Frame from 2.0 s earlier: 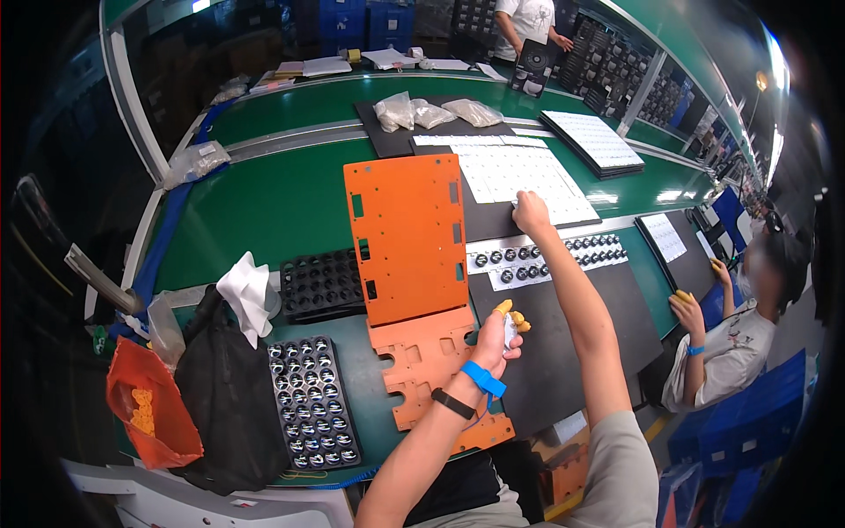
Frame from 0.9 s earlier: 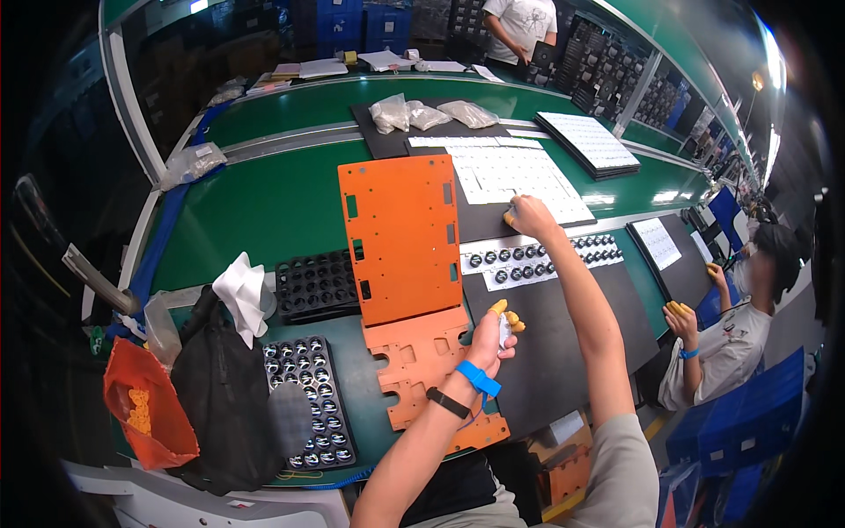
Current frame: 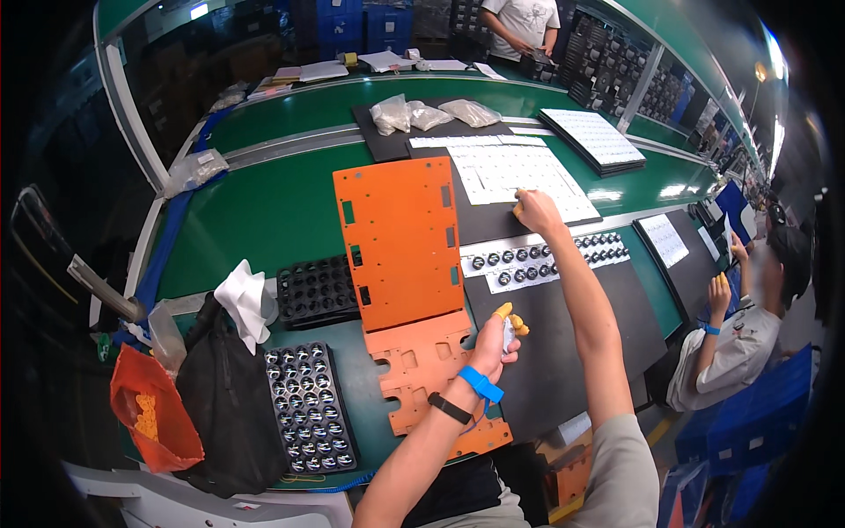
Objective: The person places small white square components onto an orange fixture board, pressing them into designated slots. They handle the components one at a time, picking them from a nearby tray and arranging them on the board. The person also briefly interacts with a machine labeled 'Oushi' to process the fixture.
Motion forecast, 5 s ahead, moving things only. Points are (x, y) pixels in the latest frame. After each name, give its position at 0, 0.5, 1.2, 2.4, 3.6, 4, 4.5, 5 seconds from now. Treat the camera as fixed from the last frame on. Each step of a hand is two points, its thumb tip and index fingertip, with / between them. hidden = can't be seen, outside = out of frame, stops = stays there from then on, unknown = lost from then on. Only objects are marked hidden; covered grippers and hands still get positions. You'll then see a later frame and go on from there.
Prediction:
stack of small white square boards: (508, 335) (505, 332) (497, 331) (386, 488) (376, 480) (381, 489) (380, 484) (384, 478)
small white square board: hidden hidden hidden hidden (368, 484) (384, 491) (394, 487) (397, 481)
left hand: (504, 306)/(516, 321) (501, 307)/(515, 319) (484, 293)/(516, 298) (372, 477)/(379, 453) (346, 461)/(367, 436) (377, 476)/(367, 430) (401, 482)/(388, 431) (404, 474)/(391, 431)
right hand: (522, 205)/(521, 200) (513, 193)/(507, 182) (518, 335)/(514, 311) (286, 371)/(300, 354) (397, 472)/(389, 453) (407, 465)/(391, 444) (412, 468)/(396, 445) (410, 466)/(400, 447)

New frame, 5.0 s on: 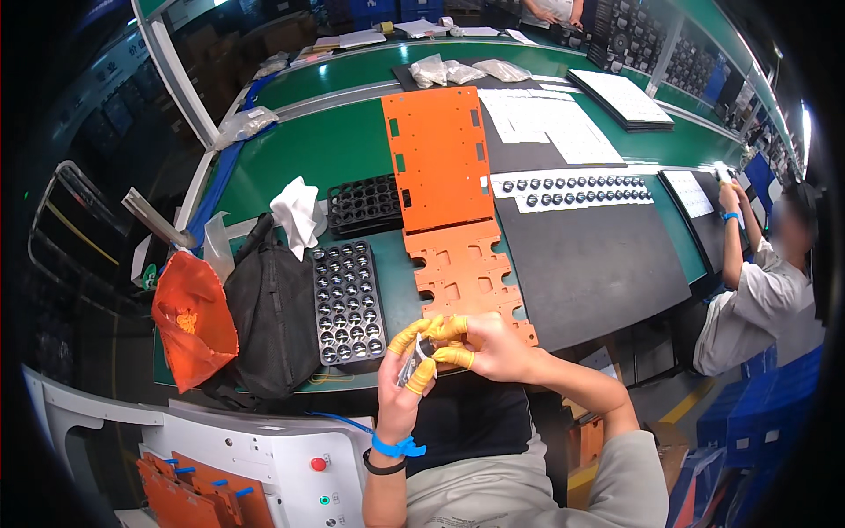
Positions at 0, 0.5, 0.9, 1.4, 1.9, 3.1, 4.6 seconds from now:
stack of small white square boards: (411, 368) (422, 366) (459, 369) (452, 363) (439, 365) (423, 389) (424, 384)
small white square board: (422, 351) (438, 345) (468, 341) (499, 244) (492, 248) stops
round black component: (429, 347) (447, 337) hidden hidden hidden hidden hidden
round black component: hidden hidden hidden hidden hidden (330, 244) (443, 339)
left hand: (430, 360)/(422, 323) (456, 359)/(430, 316) (471, 369)/(460, 320) (477, 356)/(453, 312) (473, 365)/(449, 317) (419, 380)/(441, 344) (406, 363)/(434, 335)
right hand: (437, 357)/(429, 336) (454, 349)/(450, 346) (474, 342)/(487, 340) (508, 241)/(514, 253) (496, 244)/(520, 258) (326, 255)/(330, 239) (460, 347)/(441, 323)

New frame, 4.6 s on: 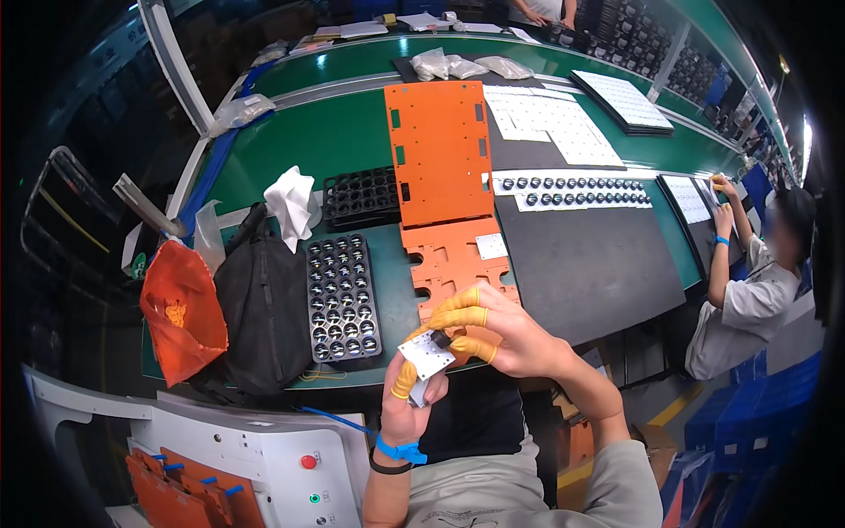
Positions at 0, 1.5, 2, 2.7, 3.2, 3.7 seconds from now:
stack of small white square boards: (420, 384) (444, 372) (445, 371) (449, 366) (458, 363) (459, 366)
small white square board: (425, 354) (512, 267) (502, 280) stops
left hand: (402, 362)/(431, 334) (430, 334)/(469, 321) (434, 335)/(470, 320) (442, 330)/(477, 319) (449, 331)/(474, 328) (451, 333)/(480, 329)
right hand: (458, 347)/(440, 323) (518, 268)/(529, 245) (505, 278)/(512, 262) (470, 271)/(460, 238) (370, 307)/(316, 303) (359, 312)/(313, 315)

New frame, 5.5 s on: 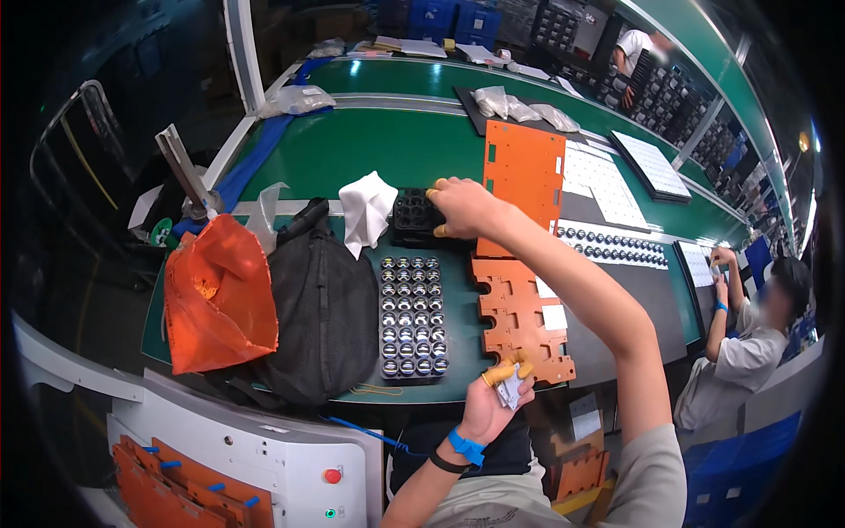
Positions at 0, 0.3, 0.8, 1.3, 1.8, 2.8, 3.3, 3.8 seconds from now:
stack of small white square boards: (508, 388) (515, 387) (497, 414) (487, 418) (492, 413) (497, 402) (497, 413) (516, 407)
small white square board: hidden hidden hidden hidden (496, 386) (514, 387) (516, 387) (581, 348)
round black component: (440, 366) (440, 366) (456, 361) (476, 356) (523, 379) (518, 381) (526, 379) (574, 353)
left hand: (503, 365)/(527, 356) (502, 376)/(518, 356) (489, 393)/(510, 388) (483, 406)/(497, 392) (491, 390)/(499, 361) (525, 405)/(503, 358) (500, 393)/(511, 372) (526, 391)/(542, 380)
right hand: (440, 235)/(441, 205) (454, 345)/(465, 335) (447, 368)/(459, 359) (489, 370)/(495, 349) (534, 394)/(533, 367) (526, 396)/(528, 369) (530, 402)/(535, 369) (584, 352)/(593, 337)

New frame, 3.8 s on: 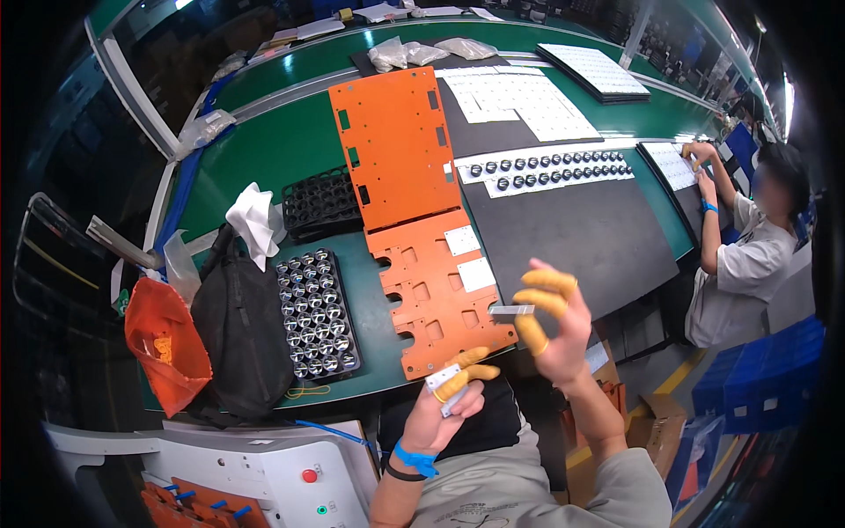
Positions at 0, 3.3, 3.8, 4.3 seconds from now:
stack of small white square boards: (446, 389) hidden (537, 479) (540, 483)

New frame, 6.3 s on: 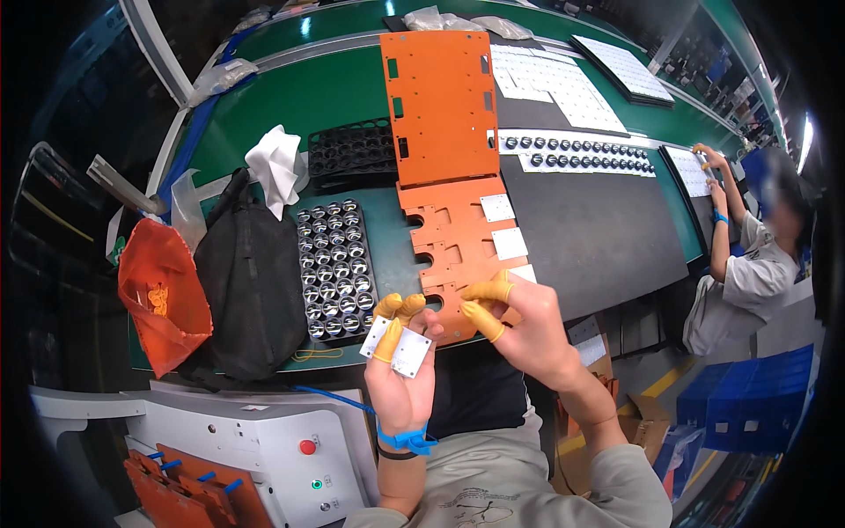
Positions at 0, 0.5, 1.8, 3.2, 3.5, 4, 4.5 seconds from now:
stack of small white square boards: (395, 347) (379, 359) (392, 375) hidden (419, 369) (377, 390) (395, 396)
round black component: (368, 321) (368, 321) (368, 321) (368, 321) (368, 321) (368, 321) (371, 296)
left hand: (387, 330)/(395, 300) (373, 343)/(371, 310) (394, 360)/(373, 322) (489, 332)/(499, 296) (435, 343)/(439, 316) (376, 392)/(375, 349) (380, 386)/(407, 360)
right hand: (471, 309)/(472, 292) (458, 332)/(454, 322) (448, 364)/(441, 351) (527, 314)/(535, 287) (518, 325)/(514, 335) (396, 316)/(398, 296) (376, 304)/(384, 286)

